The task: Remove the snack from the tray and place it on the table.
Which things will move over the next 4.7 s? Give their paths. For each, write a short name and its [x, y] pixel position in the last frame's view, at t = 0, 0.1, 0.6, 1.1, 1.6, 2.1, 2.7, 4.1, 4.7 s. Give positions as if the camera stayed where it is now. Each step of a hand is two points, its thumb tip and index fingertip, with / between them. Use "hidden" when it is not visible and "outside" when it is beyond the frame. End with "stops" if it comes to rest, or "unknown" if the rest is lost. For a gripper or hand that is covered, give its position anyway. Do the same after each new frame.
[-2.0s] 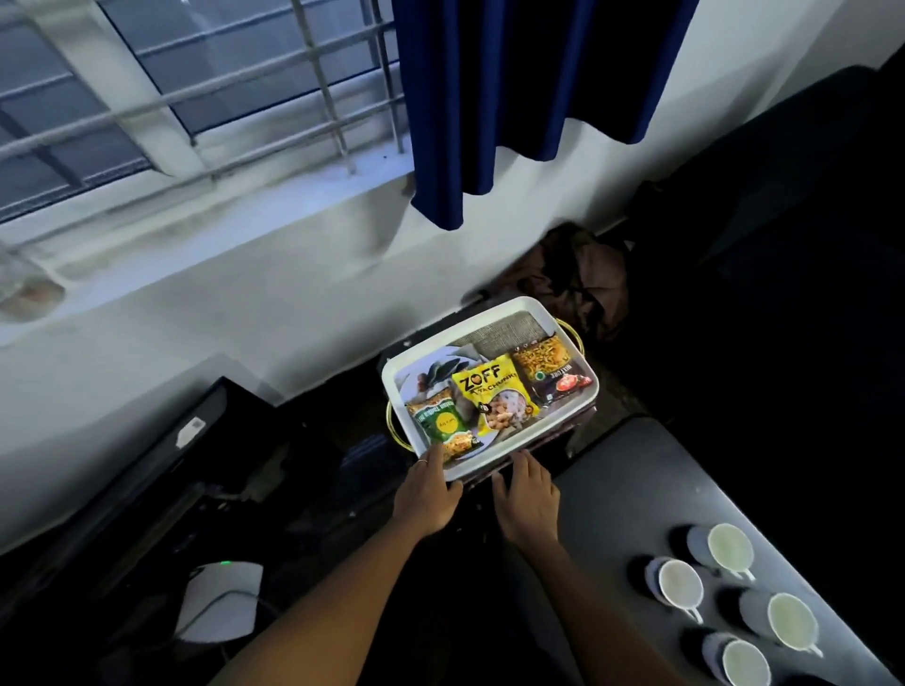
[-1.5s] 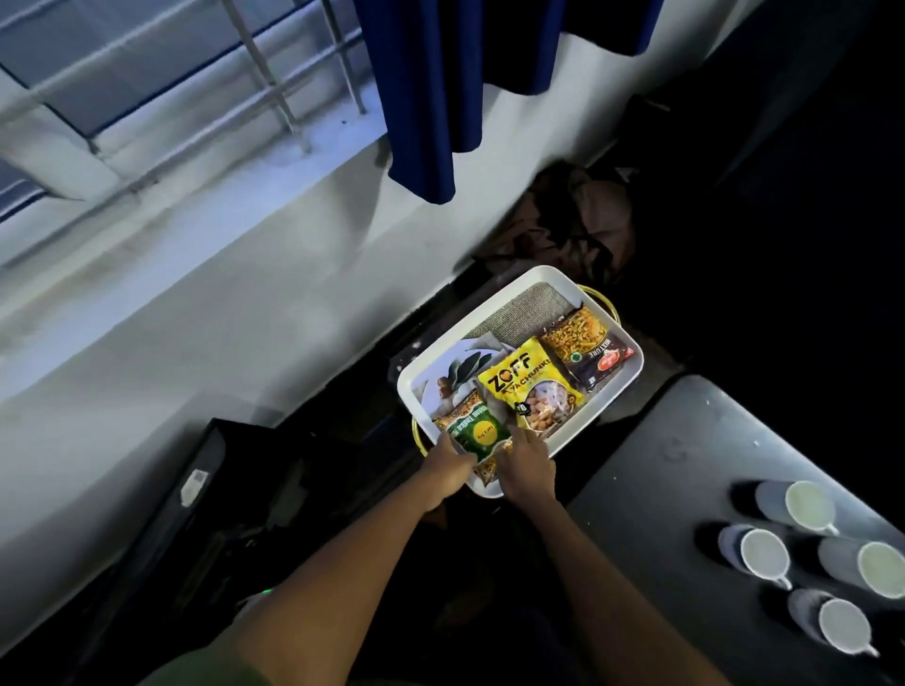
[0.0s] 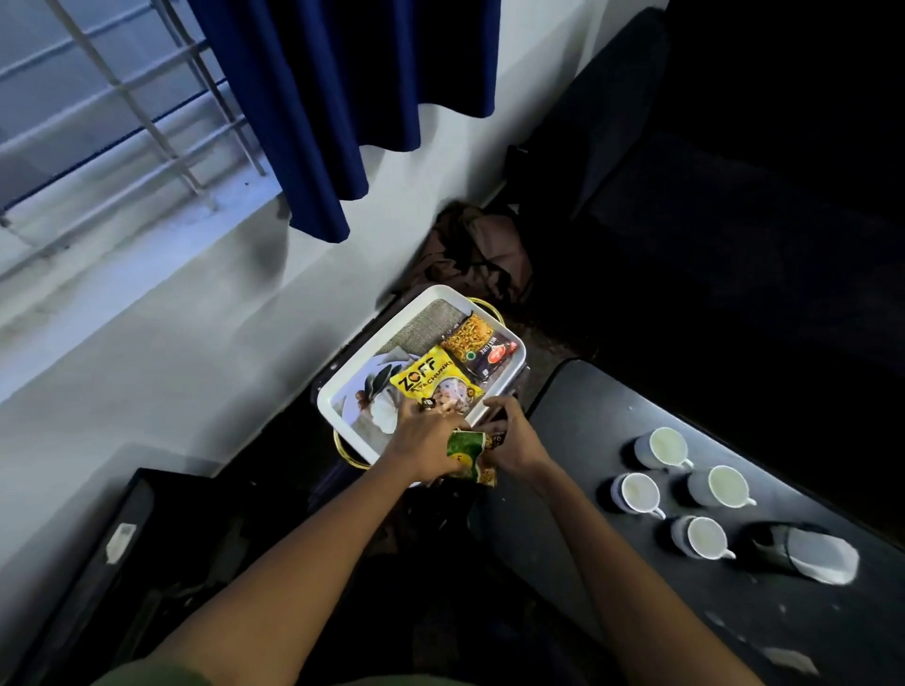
green snack packet: [468, 453] [478, 453] [533, 464] [593, 539] [604, 560] [611, 558] [605, 564] stops
yellow Zoff soya chunks packet: [437, 385] [437, 385] [437, 385] [437, 385] [437, 385] [437, 385] [437, 385] [443, 411] [495, 424]
left hand: [471, 463]/[465, 419] [486, 461]/[472, 423] [550, 458]/[531, 460] [595, 532]/[585, 529] [601, 568]/[585, 537] [587, 549]/[579, 532] [453, 466]/[454, 456] [410, 402]/[416, 407] [455, 397]/[468, 406]
right hand: [484, 465]/[482, 408] [496, 462]/[503, 401] [552, 477]/[551, 483] [600, 553]/[600, 550] [602, 585]/[605, 562] [624, 591]/[621, 575] [500, 460]/[494, 456] [445, 441]/[465, 435] [552, 435]/[546, 441]

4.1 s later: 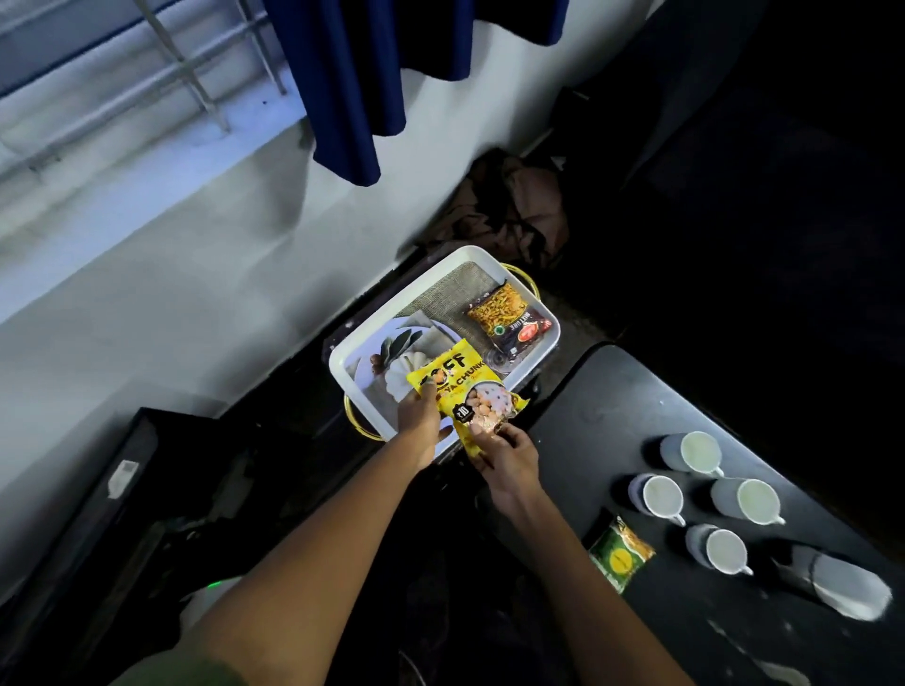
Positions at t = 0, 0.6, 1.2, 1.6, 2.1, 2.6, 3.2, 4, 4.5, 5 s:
green snack packet: [619, 557] [619, 557] [619, 557] [619, 557] [619, 557] [625, 547] [588, 526] [581, 539] stops
yellow Zoff soya chunks packet: [468, 395] [520, 415] [554, 432] [616, 493] [695, 622] [670, 618] [646, 581] [635, 587] stops
left hand: [431, 381]/[438, 386] [484, 383]/[496, 392] [516, 386]/[507, 397] [616, 444]/[609, 455] [634, 571]/[617, 549] [627, 613]/[650, 559] [592, 590]/[615, 529] [533, 461]/[541, 426] [446, 373]/[444, 335] [431, 384]/[428, 344]
right hand: [467, 429]/[488, 423] [591, 441]/[580, 443] [617, 474]/[619, 472] [641, 511]/[646, 498] [722, 644]/[719, 643] [693, 638]/[732, 626] [622, 606]/[651, 568] [572, 458]/[569, 448] [509, 344]/[523, 343] [502, 345]/[508, 343]

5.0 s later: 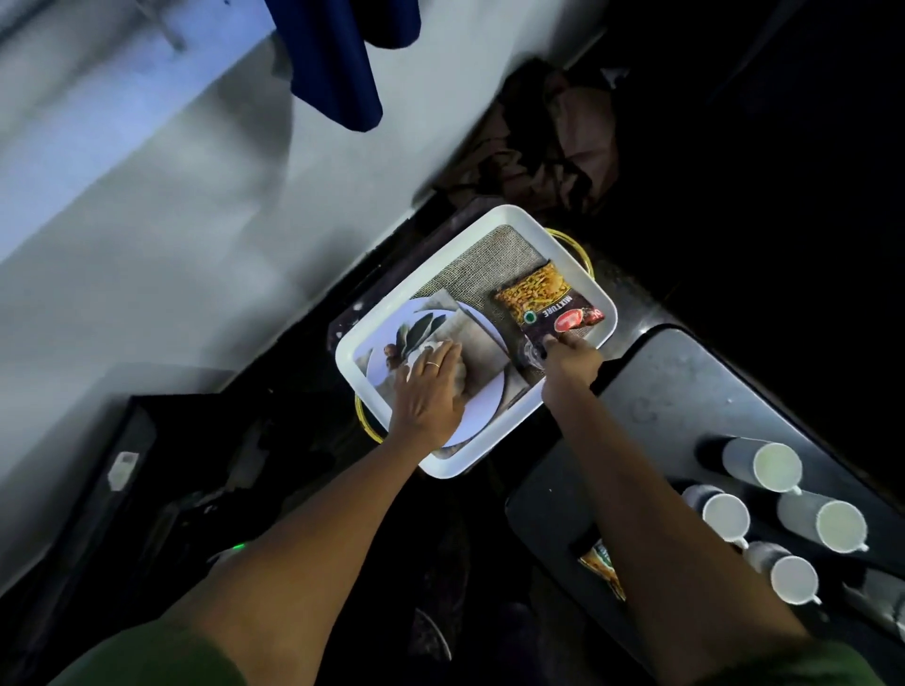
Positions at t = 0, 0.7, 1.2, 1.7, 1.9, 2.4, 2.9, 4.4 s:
yellow Zoff soya chunks packet: [678, 601] [678, 601] [678, 601] [678, 601] [678, 601] [678, 601] [678, 601] [698, 607]
brown Mixture snack packet: [549, 306] [600, 424] [687, 509] [765, 563] [761, 560] [742, 620] [754, 652] outside
left hand: [458, 389]/[453, 339] [595, 414]/[561, 357] [731, 484]/[662, 486] [798, 512]/[736, 519] [792, 517]/[719, 488] [739, 535]/[750, 571] [746, 562]/[728, 531] outside/[734, 657]
right hand: [545, 339]/[552, 335] [635, 437]/[652, 435] [749, 520]/[765, 497] [815, 655]/[763, 564] [784, 626]/[774, 578] outside/[756, 639] outside outside

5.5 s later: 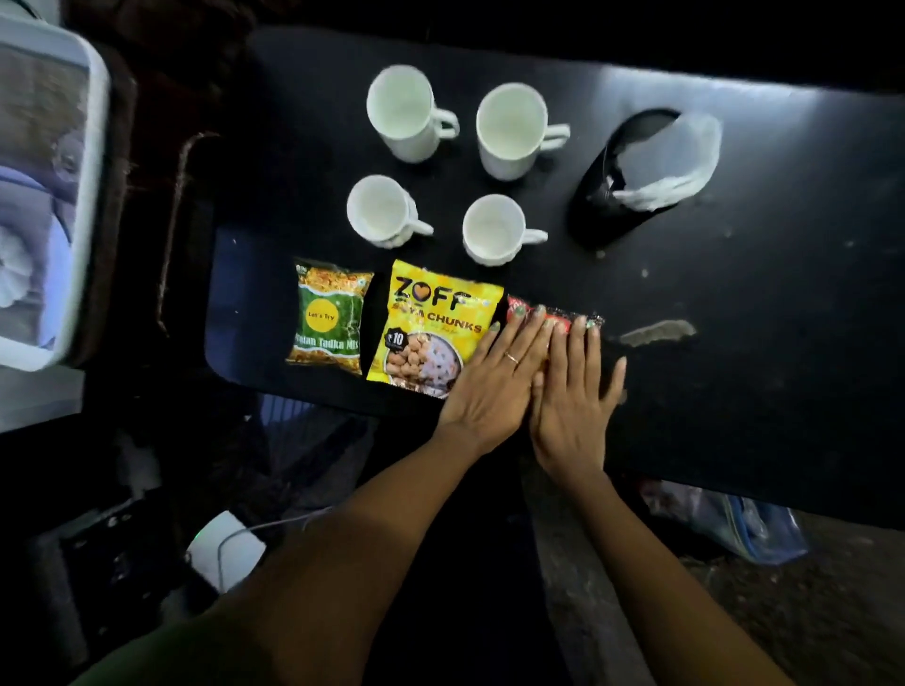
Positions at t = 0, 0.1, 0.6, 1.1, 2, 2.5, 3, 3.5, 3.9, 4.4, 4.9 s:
green snack packet: [328, 315] [328, 315] [328, 315] [328, 315] [328, 315] [328, 315] [320, 293] [316, 304] [291, 297] stops
brown Mixture snack packet: [552, 347] [552, 348] [558, 346] [555, 358] [555, 358] [555, 358] [555, 358] [535, 345] [510, 350] stops
tall white mug: [511, 129] [511, 129] [511, 129] [511, 129] [511, 129] [511, 129] [511, 129] [511, 129] [511, 129] [503, 129] [499, 114]
left hand: [530, 368]/[543, 316] [531, 371]/[544, 319] [530, 371]/[543, 316] [431, 335]/[418, 285] [442, 348]/[444, 297] [374, 330]/[376, 291] [333, 317]/[313, 272] [422, 344]/[403, 283] [392, 254]/[373, 212] [433, 125]/[399, 41] [430, 129]/[412, 34]
right hand: [543, 369]/[566, 327] [545, 368]/[569, 323] [546, 370]/[572, 323] [427, 361]/[452, 307] [445, 350]/[466, 301] [385, 340]/[393, 305] [336, 333]/[335, 285] [478, 348]/[535, 306] [496, 303]/[553, 259] [498, 160]/[510, 64] [483, 143]/[515, 47]

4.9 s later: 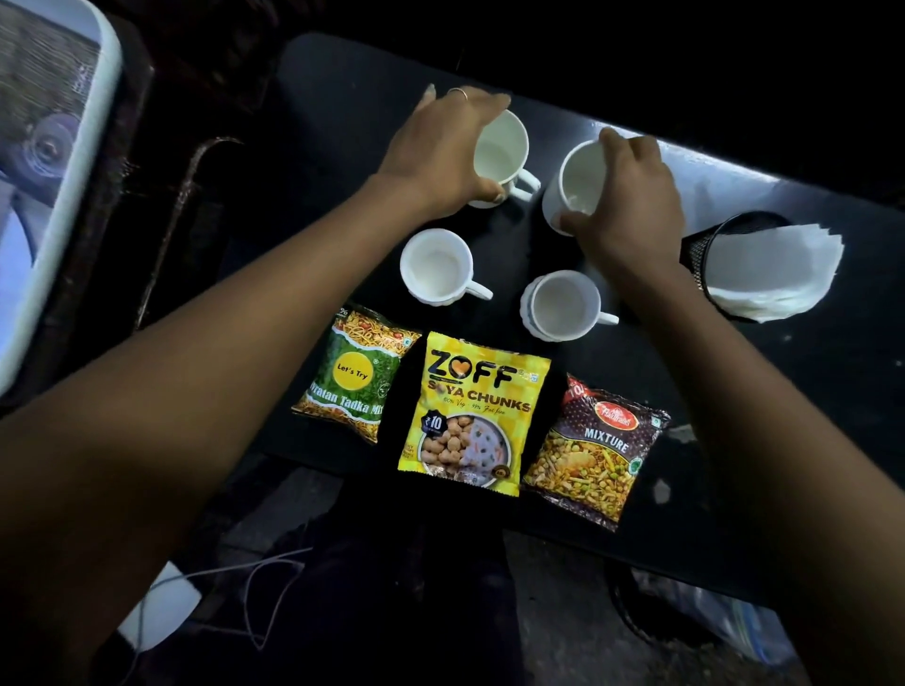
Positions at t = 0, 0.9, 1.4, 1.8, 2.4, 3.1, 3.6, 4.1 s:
yellow Zoff soya chunks packet: [472, 413] [472, 413] [472, 413] [472, 413] [472, 413] [474, 414] [472, 394] [477, 397]
brown Mixture snack packet: [595, 451] [595, 451] [595, 451] [595, 451] [595, 451] [599, 447] [595, 427] [596, 435]
tall white mug: [580, 184] [594, 170] stops
small white cup: [437, 266] [437, 266] [454, 251] [470, 236] stops
small white cup: [561, 306] [561, 306] [552, 304] [556, 268] [557, 265] [564, 267] stops
left hand: [506, 189]/[502, 84] [499, 290]/[462, 165] [461, 284]/[444, 197] [478, 267]/[456, 181] [484, 264]/[457, 178] [517, 452]/[511, 387] [514, 431]/[512, 367] [506, 438]/[498, 369]
right hand: [559, 211]/[612, 119] [529, 318]/[572, 235] [538, 334]/[576, 254] [542, 296]/[581, 218] [538, 291]/[581, 212] [571, 450]/[621, 406] [552, 421]/[611, 376] [545, 428]/[606, 378]

